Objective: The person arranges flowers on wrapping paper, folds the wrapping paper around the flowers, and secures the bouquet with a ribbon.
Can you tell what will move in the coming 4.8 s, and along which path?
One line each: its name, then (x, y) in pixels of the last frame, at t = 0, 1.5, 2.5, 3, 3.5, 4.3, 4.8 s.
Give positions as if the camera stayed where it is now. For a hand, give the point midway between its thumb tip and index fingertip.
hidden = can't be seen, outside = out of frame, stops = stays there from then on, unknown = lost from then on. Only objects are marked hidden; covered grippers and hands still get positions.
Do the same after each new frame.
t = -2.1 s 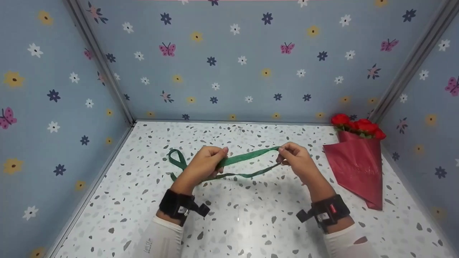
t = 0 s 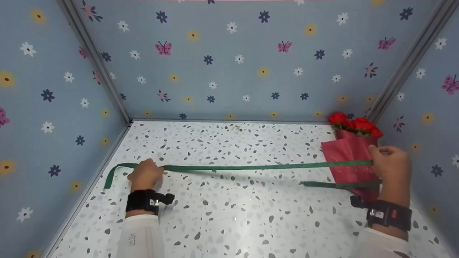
red rose bouquet in red wrapping paper: (357, 156) (357, 156) (357, 156) hidden hidden (353, 155) (363, 140)
left hand: (154, 168) (163, 162) stops

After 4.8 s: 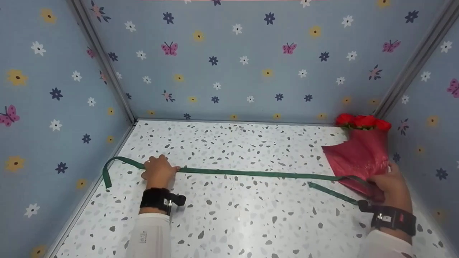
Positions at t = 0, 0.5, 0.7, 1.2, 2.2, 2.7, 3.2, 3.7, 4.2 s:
red rose bouquet in red wrapping paper: (367, 142) (379, 124) (384, 116) (301, 115) (263, 127) (254, 130) (239, 140) (238, 144) (249, 148)
left hand: (167, 160) (168, 162) (174, 158) (222, 145) (235, 149) (241, 138) (236, 139) (233, 141) (238, 150)

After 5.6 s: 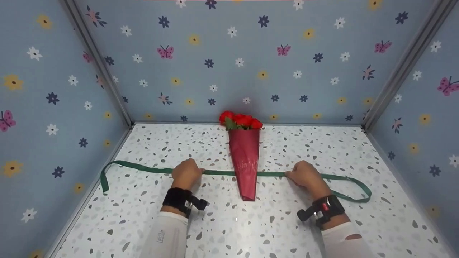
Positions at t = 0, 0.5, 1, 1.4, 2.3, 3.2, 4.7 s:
green ribbon: (245, 173) (245, 173) (245, 172) (245, 171) (245, 171) (245, 153) (245, 158)
left hand: (196, 168) (176, 166) (174, 165) (176, 151) (214, 135) (236, 135) (237, 149)
right hand: (285, 172) (300, 172) (303, 169) (295, 155) (283, 140) (243, 145) (241, 150)

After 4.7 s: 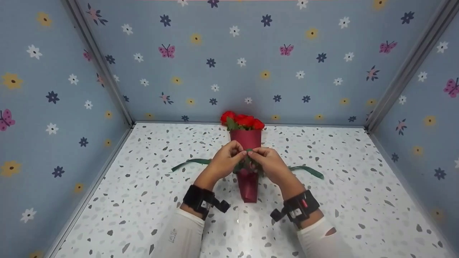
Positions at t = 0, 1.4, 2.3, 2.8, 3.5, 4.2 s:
green ribbon: (247, 159) (247, 158) (248, 158) (247, 159) (246, 150) (246, 151)
left hand: (239, 150) (240, 153) (242, 153) (238, 150) (233, 142) (222, 145)
right hand: (243, 151) (249, 145) (247, 149) (246, 151) (251, 144) (274, 132)

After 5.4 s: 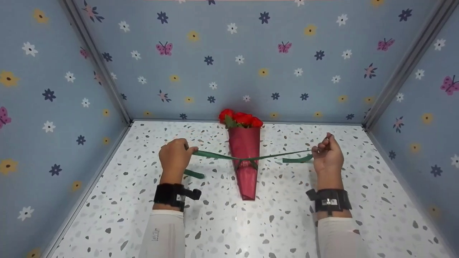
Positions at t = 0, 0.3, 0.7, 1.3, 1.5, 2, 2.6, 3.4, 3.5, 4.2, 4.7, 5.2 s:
green ribbon: (246, 161) (246, 165) (246, 166) (246, 166) (246, 165) (246, 166) (246, 166) (246, 168) stops
left hand: (189, 148) (183, 154) (178, 160) (167, 160) (168, 159) (205, 153) (229, 164) (226, 163) (224, 163) (219, 167) (210, 160) (200, 152)
right hand: (325, 132) (328, 140) (331, 146) (334, 153) (332, 155) (319, 147) (251, 171) (256, 169) (257, 168) (262, 173) stops

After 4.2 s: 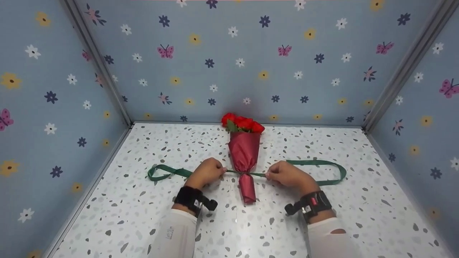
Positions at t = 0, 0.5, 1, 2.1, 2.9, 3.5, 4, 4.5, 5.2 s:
green ribbon: (245, 173) (246, 172) (245, 172) (245, 172) (246, 172) (245, 172) (245, 173) (246, 172) (243, 163)
left hand: (219, 170) (211, 162) (200, 154) (223, 149) (222, 149) (224, 151) (223, 150) (226, 150) (225, 147)
right hand: (263, 175) (262, 175) (263, 175) (264, 176) (308, 172) (288, 142) (269, 143) (240, 130) (232, 136)

